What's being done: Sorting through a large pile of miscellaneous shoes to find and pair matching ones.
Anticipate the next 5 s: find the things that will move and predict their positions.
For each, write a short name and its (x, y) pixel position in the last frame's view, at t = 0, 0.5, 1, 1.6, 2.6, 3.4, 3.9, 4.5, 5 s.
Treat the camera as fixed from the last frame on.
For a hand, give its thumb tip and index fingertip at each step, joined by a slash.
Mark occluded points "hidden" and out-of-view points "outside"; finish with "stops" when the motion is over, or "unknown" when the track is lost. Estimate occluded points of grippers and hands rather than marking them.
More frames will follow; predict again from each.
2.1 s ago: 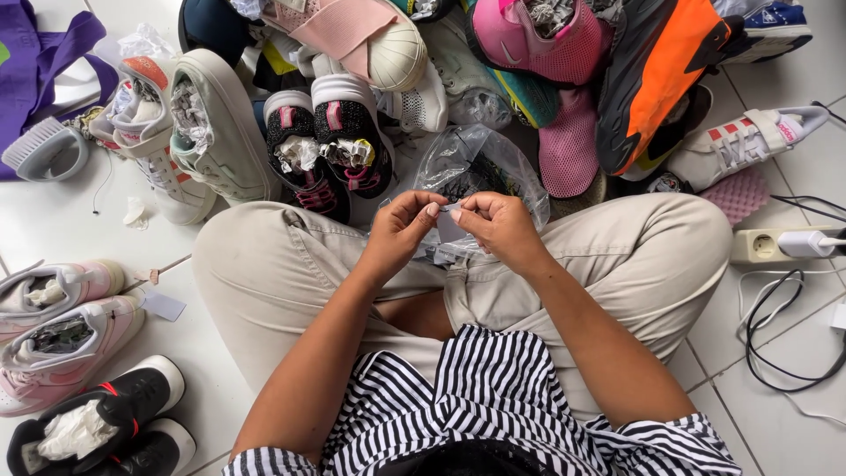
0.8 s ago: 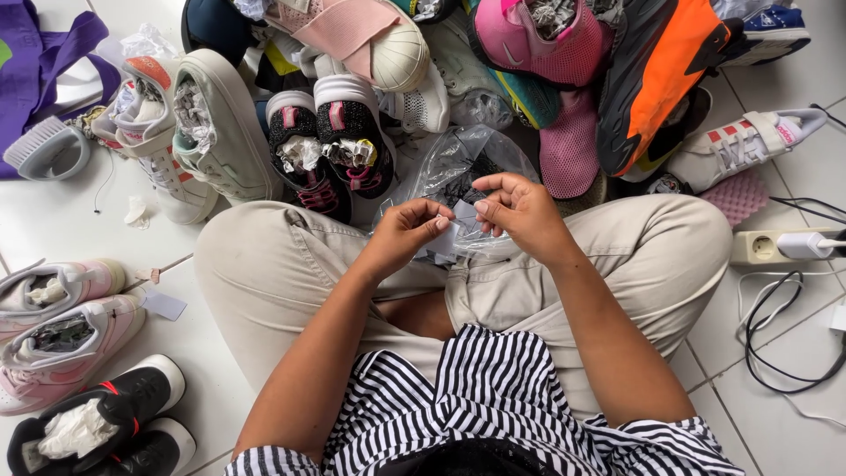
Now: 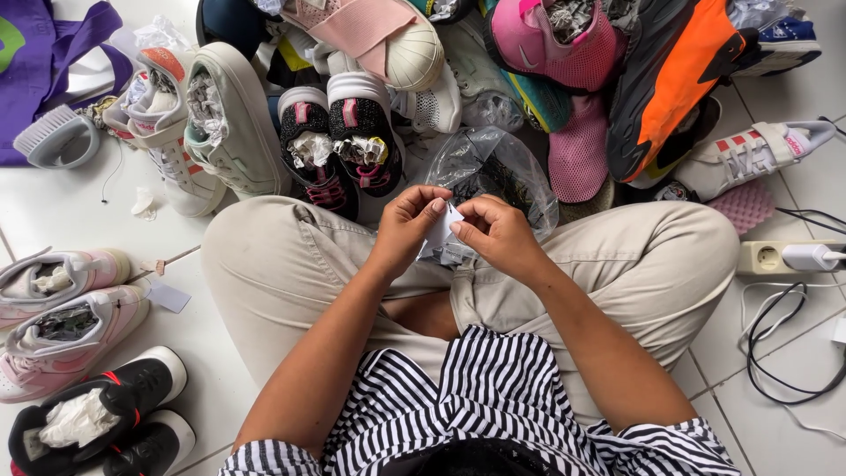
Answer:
white paper tag with string: (446, 227) (456, 224) (445, 205) (467, 210) (390, 141) (389, 145) (391, 132) (372, 106) (373, 131)
black and pink sneaker: (364, 132) (364, 132) (364, 132) (364, 132) (358, 122) (357, 125) (345, 121) stops
left hand: (443, 200)/(447, 192) (453, 209)/(455, 203) (429, 193)/(427, 190) (428, 173)/(422, 169) (341, 120)/(341, 109) (345, 121)/(348, 108) (318, 110)/(328, 110) (350, 86)/(353, 81) (348, 103)/(348, 99)
right hand: (453, 222)/(453, 214) (456, 220)/(457, 214) (487, 187)/(476, 173) (485, 166)/(474, 157) (383, 122)/(393, 127) (371, 121)/(382, 123) (389, 89)/(368, 74) (371, 77)/(372, 70) (371, 93)/(369, 89)

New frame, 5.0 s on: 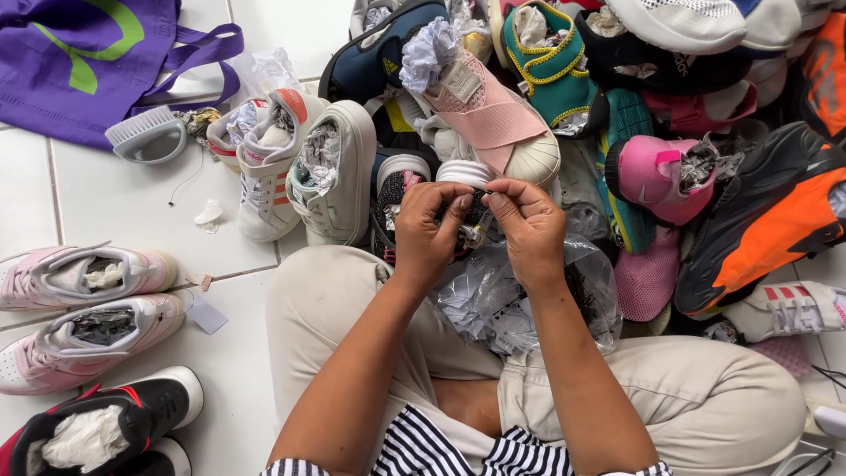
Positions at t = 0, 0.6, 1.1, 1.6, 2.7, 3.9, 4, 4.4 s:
black and pink sneaker: (467, 212) (467, 212) (467, 212) (467, 212) (467, 212) (458, 218) (462, 221) (470, 247)
black and pink sneaker: (395, 198) (395, 198) (395, 198) (395, 198) (395, 198) (408, 205) (411, 207) (427, 204)
left hand: (470, 195)/(470, 191) (473, 194)/(470, 196) (470, 193)/(467, 200) (471, 192)/(469, 198) (470, 194)/(465, 204) (397, 224)/(383, 177) (399, 223)/(385, 179) (405, 209)/(411, 190)
right hand: (491, 189)/(488, 184) (488, 191)/(479, 190) (485, 190)/(478, 193) (481, 191)/(478, 189) (479, 191)/(478, 197) (453, 238)/(464, 194) (458, 235)/(466, 200) (471, 236)/(479, 221)

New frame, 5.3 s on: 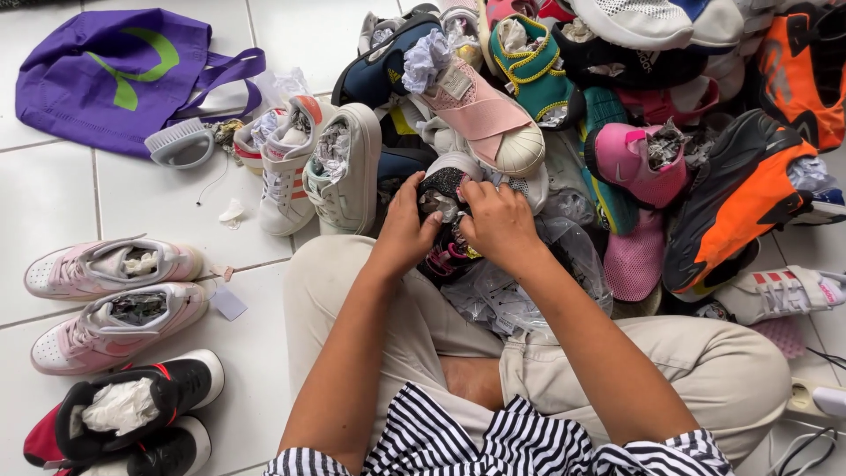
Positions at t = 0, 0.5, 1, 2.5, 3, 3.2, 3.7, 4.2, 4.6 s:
black and pink sneaker: (452, 251) (458, 246) (450, 203) (27, 320) (42, 317) stops
black and pink sneaker: (446, 198) (438, 183) (471, 107) (111, 271) (126, 285) stops
pink mesh slip-on shoe: (641, 163) (641, 163) (641, 163) (641, 163) (641, 163) (641, 163) (641, 163) (652, 160) (610, 127)
pink mesh slip-on shoe: (636, 257) (636, 257) (636, 257) (636, 257) (636, 257) (636, 257) (636, 257) (629, 243) (633, 200)
left hand: (439, 215)/(423, 174) (417, 236)/(393, 200) (441, 274)/(423, 236) outside/(7, 316) outside (72, 274)/(40, 260) (495, 237)/(498, 200) (614, 186)/(625, 122) (584, 181)/(560, 144)
right hand: (469, 221)/(467, 196) (482, 203)/(491, 191) (513, 176)/(530, 169) (128, 339)/(144, 309) (245, 331)/(240, 309) (361, 257)/(353, 245) (654, 210)/(666, 197) (628, 236)/(649, 221) (608, 230)/(633, 217)

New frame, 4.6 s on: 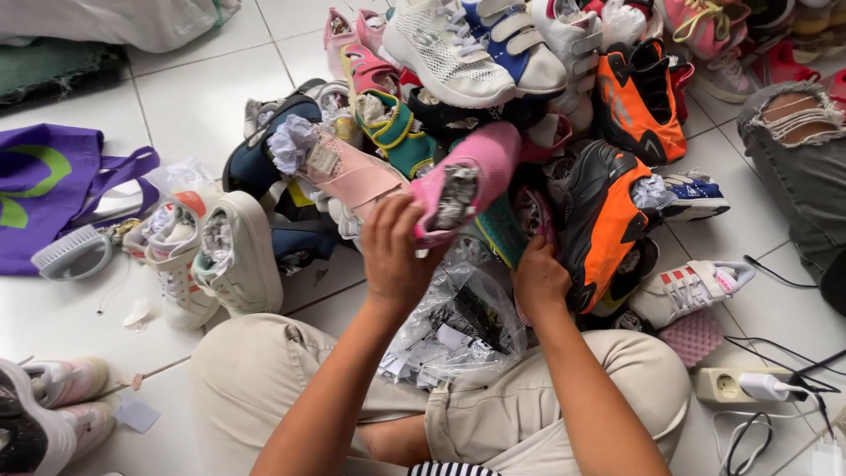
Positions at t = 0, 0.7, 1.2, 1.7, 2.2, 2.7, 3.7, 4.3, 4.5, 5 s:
pink mesh slip-on shoe: (465, 182) (418, 186) (421, 183) (337, 310) (309, 305) (291, 302) stops
pink mesh slip-on shoe: (533, 231) (528, 271) (547, 252) (536, 218) (290, 260) (303, 258) (314, 263) stops
left hand: (455, 235)/(420, 207) (405, 242)/(352, 214) (392, 247)/(369, 241) (307, 366)/(277, 359) (271, 321)/(270, 316) (245, 322)/(246, 306) (417, 347)/(419, 332) (391, 338)/(402, 302) (412, 338)/(422, 330) (405, 320)/(399, 322)
right hand: (521, 261)/(537, 247) (533, 271)/(546, 244) (547, 257)/(558, 246) (504, 266)/(523, 245) (341, 263)/(329, 260) (337, 271)/(336, 273) (482, 333)/(471, 327) (449, 326)/(446, 322) (437, 331)/(434, 331) (456, 338)/(452, 301)

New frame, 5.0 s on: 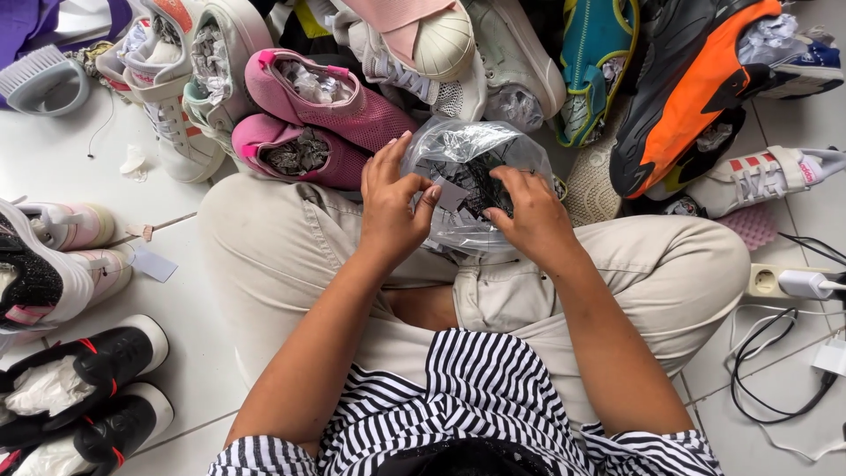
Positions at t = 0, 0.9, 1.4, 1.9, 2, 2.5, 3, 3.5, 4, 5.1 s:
white printed tag with string: hidden hidden (473, 203) (469, 198) (472, 197) (489, 190) (515, 162) (493, 197) (476, 200) (542, 153)
left hand: (439, 188)/(431, 190) (416, 241)/(427, 210) (432, 239)/(433, 195) (443, 206)/(436, 201) (440, 207)/(435, 202) (441, 205)/(453, 205) (455, 204)/(449, 205) (449, 201)/(446, 200) (458, 210)/(451, 209) (453, 194)/(454, 178)
right hand: (492, 214)/(493, 171) (442, 235)/(444, 210) (487, 196)/(483, 194) (490, 184)/(490, 183) (497, 180)/(494, 179) (505, 176)/(501, 169) (539, 159)/(532, 154) (497, 183)/(491, 177) (478, 194)/(478, 181) (568, 149)/(561, 147)

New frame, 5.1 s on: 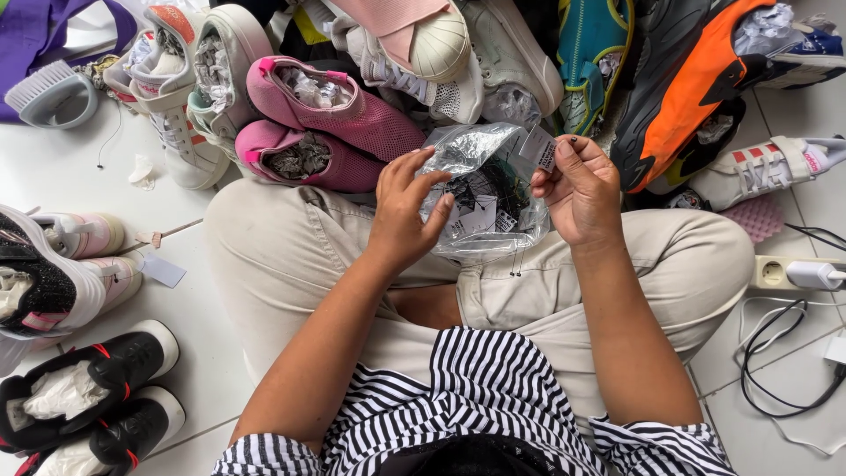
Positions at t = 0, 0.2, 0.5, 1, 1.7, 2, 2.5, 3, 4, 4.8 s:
white printed tag with string: (538, 149) (535, 152) (525, 155) (519, 161) (527, 202) (495, 202) (475, 223) (474, 214) (428, 197) hidden
left hand: (450, 193)/(450, 178) (469, 210)/(460, 183) (473, 213)/(453, 205) (461, 201)/(454, 203) (452, 191)/(449, 192) (441, 184)/(439, 183) (437, 184)/(435, 180) (469, 223)/(454, 223) (421, 197)/(414, 193) (267, 101)/(261, 97)
right hand: (563, 145)/(557, 143) (561, 146)/(554, 144) (551, 152)/(545, 150) (548, 149)/(541, 145) (543, 166)/(539, 152) (525, 187)/(517, 182) (497, 192)/(484, 186) (504, 176)/(492, 168) (429, 195)/(429, 192) outside/(287, 11)

